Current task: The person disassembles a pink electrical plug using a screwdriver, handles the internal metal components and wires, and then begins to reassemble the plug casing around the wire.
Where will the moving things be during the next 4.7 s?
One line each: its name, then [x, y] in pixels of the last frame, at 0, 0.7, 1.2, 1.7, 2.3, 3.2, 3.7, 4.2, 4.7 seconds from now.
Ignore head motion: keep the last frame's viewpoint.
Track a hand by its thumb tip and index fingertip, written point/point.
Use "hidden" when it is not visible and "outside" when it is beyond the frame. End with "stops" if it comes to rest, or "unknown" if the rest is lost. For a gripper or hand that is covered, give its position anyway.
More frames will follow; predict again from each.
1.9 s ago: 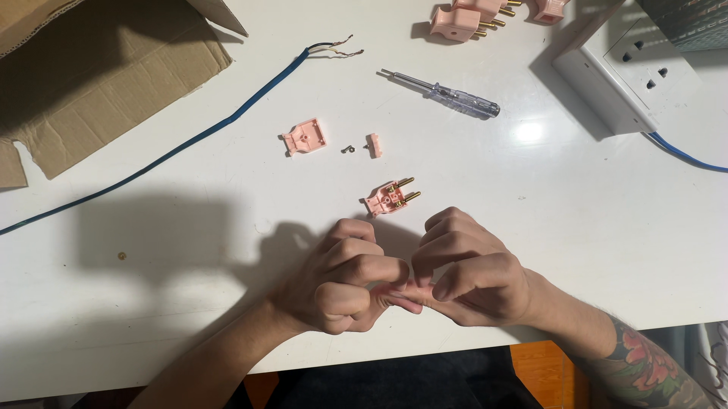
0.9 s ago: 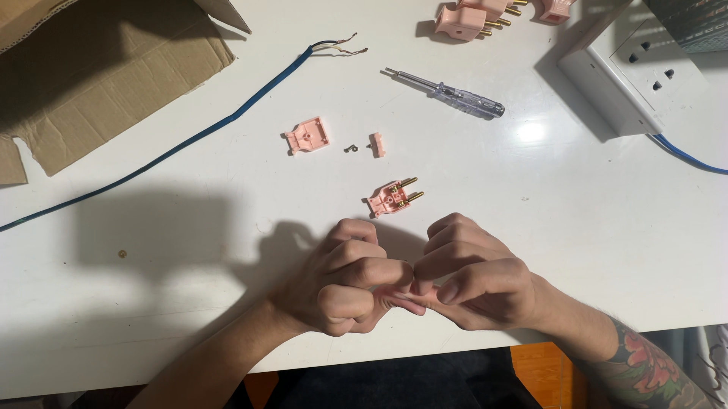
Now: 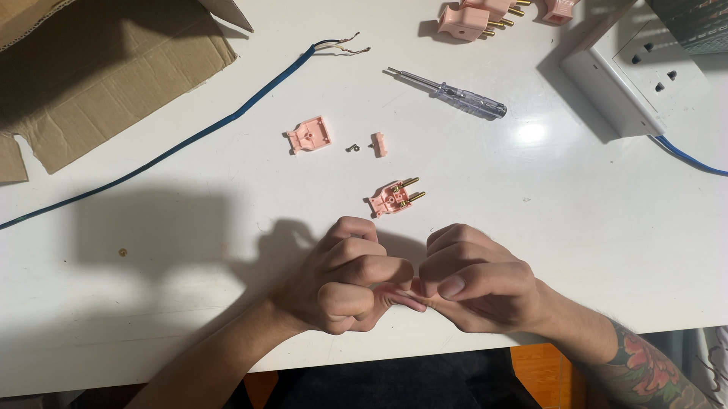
left hand: [403, 269]/[362, 300] [398, 273]/[359, 299] [374, 269]/[367, 299] [378, 276]/[369, 315] [375, 276]/[368, 313] [404, 266]/[396, 263] [397, 233]/[396, 244] [385, 235]/[382, 257] [403, 243]/[390, 256]
right hand: [419, 298]/[452, 291] [416, 292]/[445, 274] [413, 275]/[450, 242] [409, 287]/[440, 235] [414, 285]/[440, 232] [410, 269]/[460, 218] [407, 241]/[415, 196] [403, 239]/[402, 191] [398, 243]/[404, 194]

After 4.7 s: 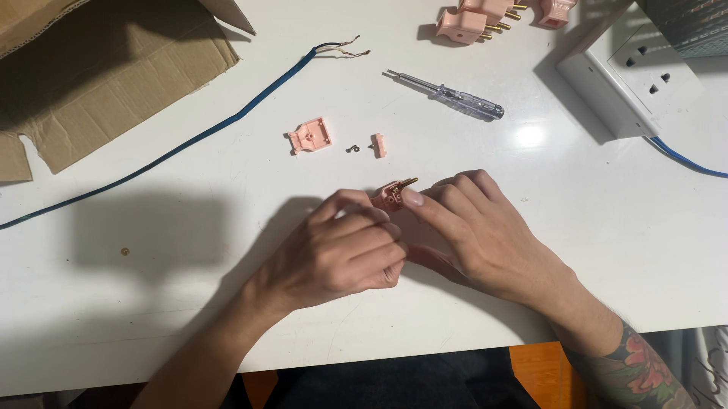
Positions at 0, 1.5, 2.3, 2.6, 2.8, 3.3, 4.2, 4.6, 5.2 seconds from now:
left hand: [405, 241]/[391, 254] [425, 284]/[407, 268] [409, 255]/[405, 249] [393, 237]/[400, 241] [387, 229]/[392, 243] [383, 227]/[375, 252] [400, 229]/[387, 244] [394, 230]/[378, 256] [395, 232]/[381, 255]
right hand: [399, 242]/[406, 193] [403, 283]/[436, 282] [405, 265]/[434, 263] [405, 253]/[428, 255] [400, 251]/[431, 252] [404, 237]/[436, 251] [404, 250]/[429, 249] [407, 255]/[426, 253] [408, 250]/[424, 255]

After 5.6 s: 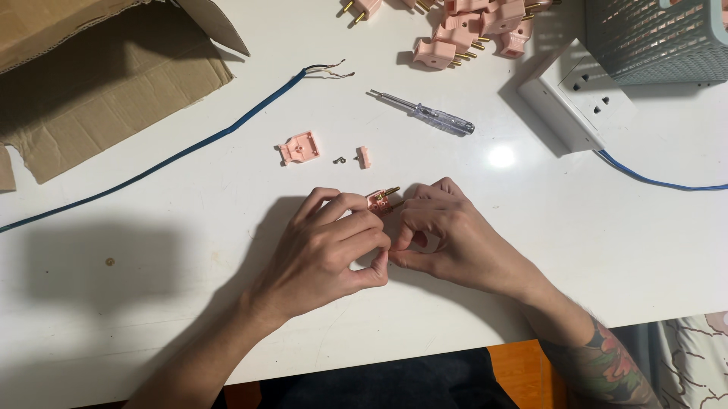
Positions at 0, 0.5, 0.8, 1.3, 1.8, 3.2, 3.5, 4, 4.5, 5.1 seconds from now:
small pink cord clamp: [364, 157] [364, 157] [364, 157] [375, 174] [388, 192] [357, 207] [356, 204] [355, 202] hidden hidden
left hand: [382, 241]/[376, 250] [374, 237]/[362, 233] [387, 253]/[373, 243] [352, 187]/[338, 175] [368, 202]/[378, 212] [357, 213]/[353, 185] [358, 212]/[355, 183] [359, 212]/[353, 185] [319, 165]/[308, 160] [344, 177]/[349, 174]
right hand: [387, 252]/[405, 256] [385, 261]/[414, 260] [390, 257]/[415, 257] [375, 175]/[363, 139] [390, 210]/[382, 176] [385, 216]/[388, 195] [382, 214]/[387, 190] [377, 214]/[383, 190] [399, 159]/[402, 148] [366, 171]/[370, 166]

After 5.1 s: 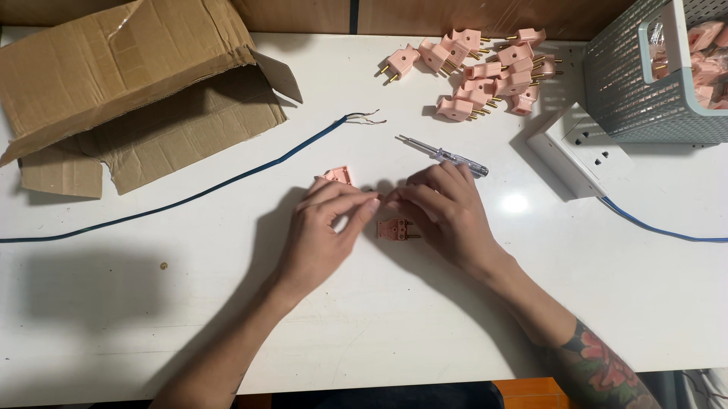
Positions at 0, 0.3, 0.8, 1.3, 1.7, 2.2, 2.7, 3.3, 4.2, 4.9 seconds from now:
pink plug base with brass prongs: [394, 229] [394, 229] [394, 229] [394, 229] [394, 229] [390, 228] [387, 227] [388, 228] [381, 221] [387, 232]
left hand: [375, 203]/[379, 201] [386, 216]/[397, 223] [390, 220]/[396, 233] [395, 220]/[404, 227] [396, 223]/[409, 231] [390, 220]/[388, 236] [397, 243]/[390, 224] [395, 238]/[388, 224] [388, 233]/[382, 214] [398, 243]/[391, 223]
right hand: [392, 200]/[396, 196] [399, 206]/[397, 202] [397, 225]/[401, 213] [402, 219]/[403, 217] [404, 223]/[405, 217] [399, 229]/[404, 225] [409, 225]/[411, 221] [413, 224]/[416, 218] [415, 235]/[420, 230] [406, 232]/[413, 223]

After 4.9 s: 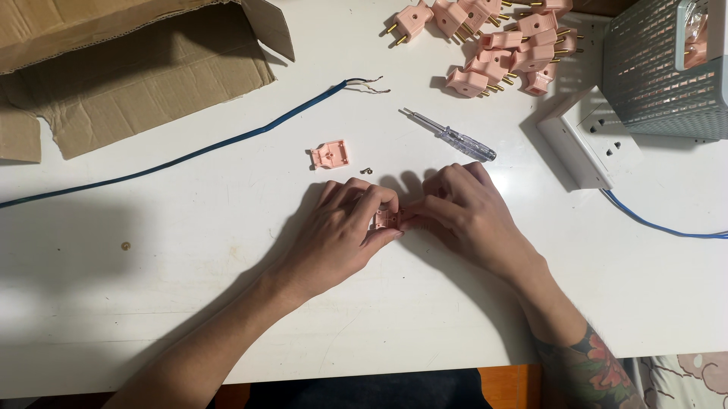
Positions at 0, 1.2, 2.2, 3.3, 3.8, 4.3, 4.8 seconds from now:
clear-handled screwdriver: [452, 135] [452, 135] [485, 135] [458, 217] [452, 220] [447, 235] [435, 231]
left hand: [398, 232]/[393, 210] [399, 231]/[396, 214] [403, 229]/[404, 228] [388, 229]/[403, 199] [400, 228]/[403, 202] [402, 234]/[405, 208] [402, 236]/[410, 203]
right hand: [407, 219]/[414, 209] [401, 222]/[411, 205] [501, 145]/[516, 126] [469, 228]/[468, 209] [449, 239]/[465, 211] [434, 256]/[452, 224] [432, 247]/[429, 240]

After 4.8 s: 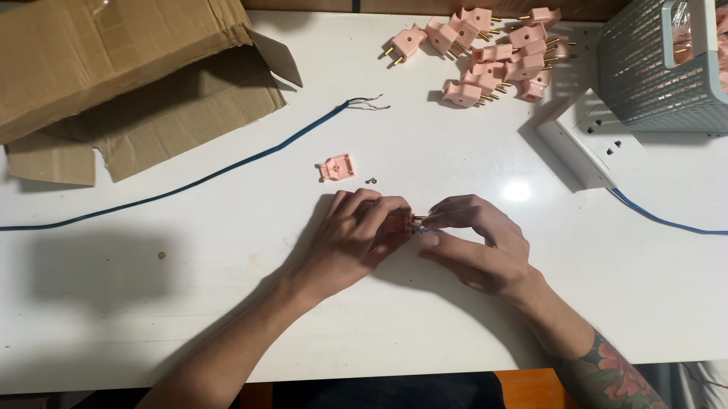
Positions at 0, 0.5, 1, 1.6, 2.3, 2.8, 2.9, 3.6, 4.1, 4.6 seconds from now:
pink plug cover: [337, 168] [337, 168] [337, 168] [337, 168] [337, 168] [337, 168] [339, 168] [398, 214] [408, 218] [407, 224]
clear-handled screwdriver: [429, 231] hidden hidden hidden hidden [485, 137] [478, 138] [451, 145] stops
left hand: [404, 239]/[408, 207] [416, 241]/[414, 216] [419, 240]/[407, 220] [420, 241]/[408, 224] [421, 245]/[411, 220] [362, 194]/[339, 144] [345, 187]/[328, 141] [382, 211]/[373, 182] [394, 244]/[399, 183] [393, 241]/[405, 191]
right hand: [428, 247]/[422, 239] [449, 253]/[420, 232] [443, 236]/[429, 229] [447, 237]/[427, 228] [432, 233]/[422, 226] [499, 149]/[528, 145] [489, 151]/[512, 144] [418, 222]/[406, 214] [424, 236]/[414, 206] [420, 239]/[413, 217]

